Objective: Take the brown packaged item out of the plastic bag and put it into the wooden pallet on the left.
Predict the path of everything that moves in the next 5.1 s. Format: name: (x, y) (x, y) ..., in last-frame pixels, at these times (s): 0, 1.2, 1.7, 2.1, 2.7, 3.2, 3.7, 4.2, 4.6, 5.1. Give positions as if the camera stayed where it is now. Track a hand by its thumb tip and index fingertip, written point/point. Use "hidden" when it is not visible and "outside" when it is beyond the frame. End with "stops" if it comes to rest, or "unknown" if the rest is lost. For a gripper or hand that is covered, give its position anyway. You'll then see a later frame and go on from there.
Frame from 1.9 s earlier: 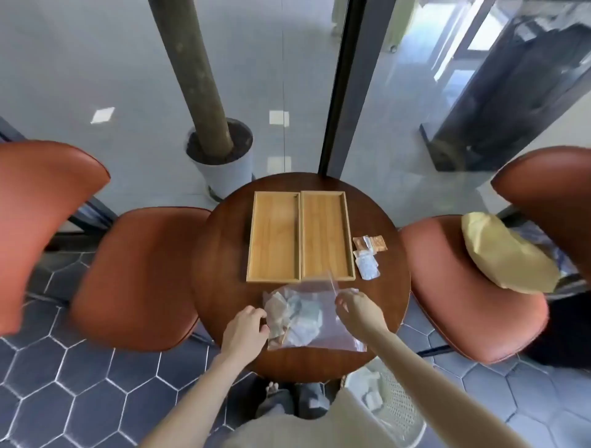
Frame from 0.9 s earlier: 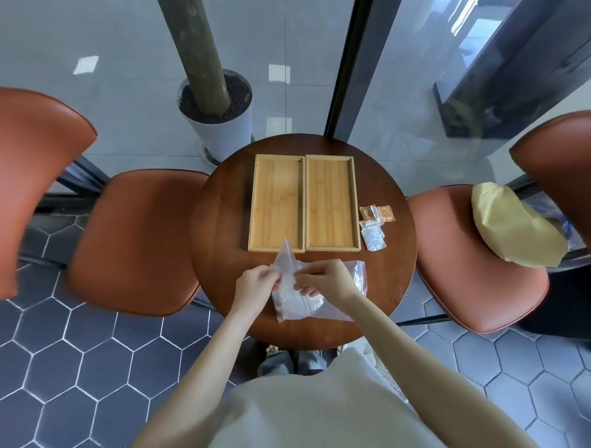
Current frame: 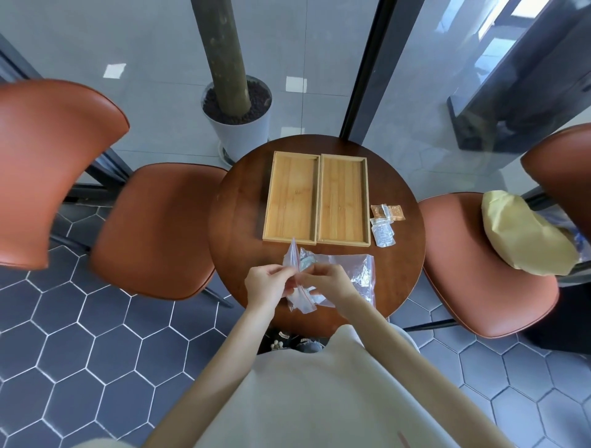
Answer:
clear plastic zip bag: (296, 276) (294, 277) (297, 276) (303, 273) (300, 250) (312, 216) (305, 190) (294, 172) (301, 195) (315, 235)
bunch of brown packets: hidden (291, 275) (292, 275) (297, 276) (306, 279) (328, 260) (302, 205) (297, 183) (297, 191) (297, 191)
left hand: (295, 269)/(295, 271) (277, 260)/(275, 256) (276, 264)/(274, 258) (289, 247)/(289, 238) (278, 213)/(282, 205) (272, 231)/(273, 223) (282, 250)/(273, 231) (282, 252)/(275, 235) (274, 223)/(278, 230) (274, 211)/(290, 222)
right hand: (295, 277)/(300, 282) (314, 260)/(313, 259) (322, 260)/(317, 257) (333, 268)/(320, 269) (331, 257)/(317, 259) (330, 246)/(330, 245) (312, 211)/(312, 211) (307, 176)/(308, 174) (321, 187)/(320, 185) (359, 243)/(359, 240)

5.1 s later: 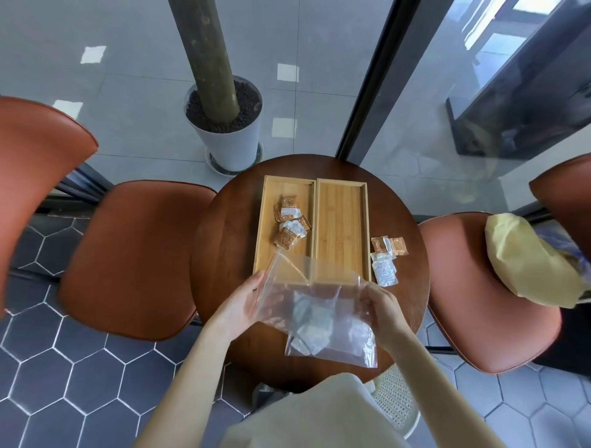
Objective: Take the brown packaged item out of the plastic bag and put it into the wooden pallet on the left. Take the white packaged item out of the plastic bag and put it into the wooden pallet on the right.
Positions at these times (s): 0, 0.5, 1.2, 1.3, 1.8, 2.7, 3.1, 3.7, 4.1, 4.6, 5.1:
clear plastic zip bag: (312, 297) (295, 325) (265, 324) stops
clear plastic zip bag: (331, 331) (331, 331) (331, 331) (331, 331) (333, 327) (337, 313) (326, 327) (316, 330) (320, 334) (320, 333) (324, 334)
bunch of white packets: (312, 324) (312, 324) (312, 324) (312, 324) (312, 324) (338, 317) (314, 325) hidden hidden hidden (317, 335)
left hand: (264, 268)/(283, 275) (265, 307)/(265, 309) (281, 349)/(275, 323) (281, 351)/(275, 326) (279, 351)/(275, 327) (284, 353)/(282, 330) (284, 354)/(282, 330) (327, 319)/(321, 322) (322, 322)/(318, 319) (320, 320)/(321, 322) (305, 331)/(302, 334)
right hand: (362, 299)/(361, 299) (339, 326)/(334, 331) (307, 340)/(309, 328) (320, 340)/(319, 328) (365, 334)/(381, 332) (342, 310)/(341, 321) (339, 321)/(333, 324) (326, 327)/(321, 330) (322, 333)/(321, 334) (324, 323)/(324, 330) (366, 317)/(359, 305)

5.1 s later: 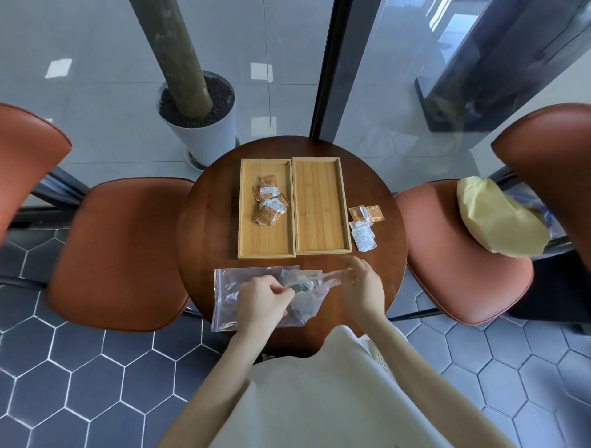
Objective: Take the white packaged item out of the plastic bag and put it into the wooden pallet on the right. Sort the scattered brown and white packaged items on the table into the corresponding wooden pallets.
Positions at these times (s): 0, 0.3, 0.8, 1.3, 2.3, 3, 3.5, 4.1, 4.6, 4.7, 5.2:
clear plastic zip bag: (307, 292) (308, 289) (328, 267) (320, 257) (328, 208) (336, 209) (340, 198) (315, 263) (301, 295) (294, 296) (260, 298)
bunch of white packets: (301, 295) (300, 290) (321, 271) (325, 279) (327, 215) (328, 211) (318, 217) stops
left hand: (288, 288)/(286, 292) (288, 282)/(286, 275) (309, 249)/(313, 248) (284, 217)/(295, 215) (290, 273)/(284, 249) (286, 270)/(283, 249) (286, 266)/(285, 247) (265, 226)/(283, 242) (264, 287)/(266, 283) (256, 291)/(257, 286) (227, 300)/(222, 294)
right hand: (345, 272)/(338, 264) (340, 273)/(331, 268) (322, 266)/(320, 273) (343, 272)/(324, 270) (343, 226)/(339, 229) (344, 205)/(335, 201) (362, 194)/(353, 187) (357, 261)/(349, 259) (351, 259)/(341, 272) (335, 270)/(323, 278) (302, 310)/(301, 308)

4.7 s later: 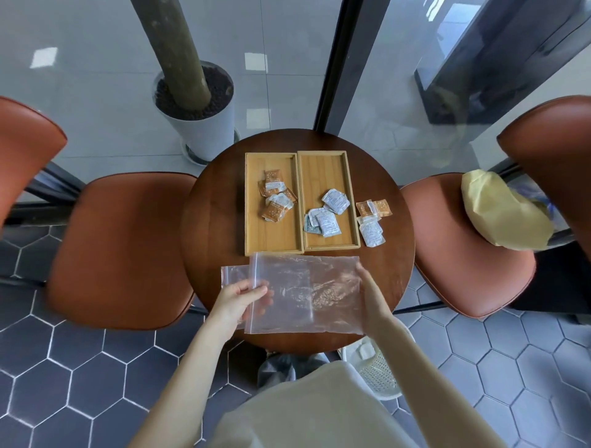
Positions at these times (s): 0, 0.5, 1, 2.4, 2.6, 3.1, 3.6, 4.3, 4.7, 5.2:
clear plastic zip bag: (306, 294) (269, 295) stops
brown packet with white label: (364, 209) (364, 209) (364, 209) (364, 209) (364, 209) (364, 209) (367, 209) (351, 190) (274, 221) (266, 230)
brown packet with white label: (380, 209) (380, 209) (380, 209) (380, 209) (380, 209) (380, 209) (379, 208) (368, 179) (301, 203) (286, 230)
left hand: (267, 290)/(268, 284) (236, 298)/(231, 293) (240, 307)/(232, 278) (285, 254)/(277, 253) (316, 228)/(311, 229) (372, 209)/(365, 197) (355, 220)/(358, 209) (353, 188)/(348, 191) (275, 221)/(270, 225) (267, 228)/(256, 215)
right hand: (348, 267)/(335, 275) (313, 308)/(311, 306) (310, 305)/(314, 285) (327, 252)/(317, 254) (356, 238)/(348, 241) (389, 212)/(390, 205) (378, 208)/(389, 208) (367, 178)/(367, 174) (304, 202)/(299, 200) (295, 221)/(288, 209)

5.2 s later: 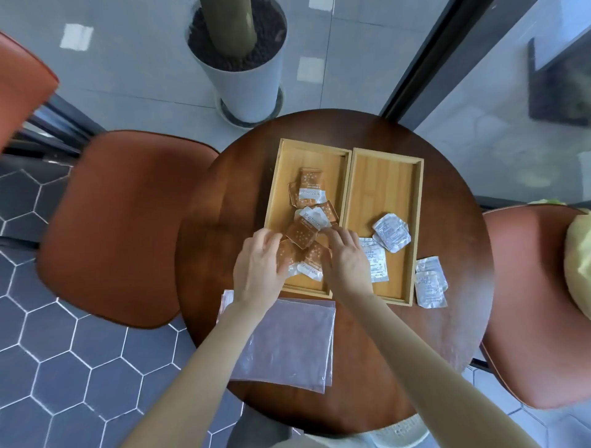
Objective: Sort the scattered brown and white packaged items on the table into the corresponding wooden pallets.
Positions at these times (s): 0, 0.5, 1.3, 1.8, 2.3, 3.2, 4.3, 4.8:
brown packet with white label: (287, 258) (285, 230) stops
white and green packet: (431, 274) (431, 274) (431, 274) (431, 274) (431, 274) (443, 274) (373, 218) (368, 212)
white and green packet: (429, 290) (429, 290) (429, 290) (429, 290) (429, 290) (448, 290) (402, 259) (406, 256)
left hand: (289, 257)/(278, 234) (312, 264)/(302, 230) (316, 255)/(306, 231) (348, 244)/(352, 242) (427, 265)/(449, 245) (428, 266)/(445, 261) (362, 222)/(372, 213) (369, 244)/(369, 229)
right hand: (329, 254)/(323, 232) (311, 238)/(315, 208) (324, 239)/(329, 228) (413, 263)/(405, 265) (426, 305)/(444, 293) (446, 293)/(445, 292) (390, 277)/(389, 271) (396, 250)/(396, 232)

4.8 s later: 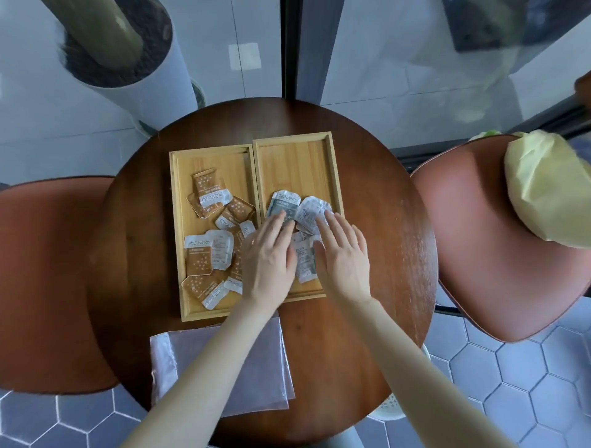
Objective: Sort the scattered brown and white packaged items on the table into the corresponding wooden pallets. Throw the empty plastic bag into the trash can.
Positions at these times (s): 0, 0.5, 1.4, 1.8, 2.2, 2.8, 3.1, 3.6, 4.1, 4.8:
clear plastic zip bag: (224, 367) (224, 367) (224, 367) (224, 367) (224, 367) (224, 367) (224, 367) (224, 367) (221, 373) outside
clear plastic zip bag: (222, 369) (222, 369) (222, 369) (222, 369) (222, 369) (222, 369) (222, 369) (222, 369) (220, 375) outside
white and green packet: (317, 249) (314, 254) (314, 254) (316, 248) (330, 251) (329, 259) stops
left hand: (289, 242)/(290, 224) (287, 257)/(282, 240) (290, 265)/(278, 241) (296, 285)/(282, 255) (302, 268)/(286, 238) (225, 333)/(225, 324) (176, 389)/(177, 370) (167, 403)/(163, 406) (178, 415)/(172, 405) outside
right hand: (319, 239)/(320, 218) (315, 225)/(317, 209) (330, 221)/(332, 200) (316, 267)/(311, 245) (315, 291)/(317, 263) (276, 319)/(268, 314) (263, 397)/(256, 373) (267, 405)/(262, 366) (246, 396)/(250, 352) outside/(163, 425)

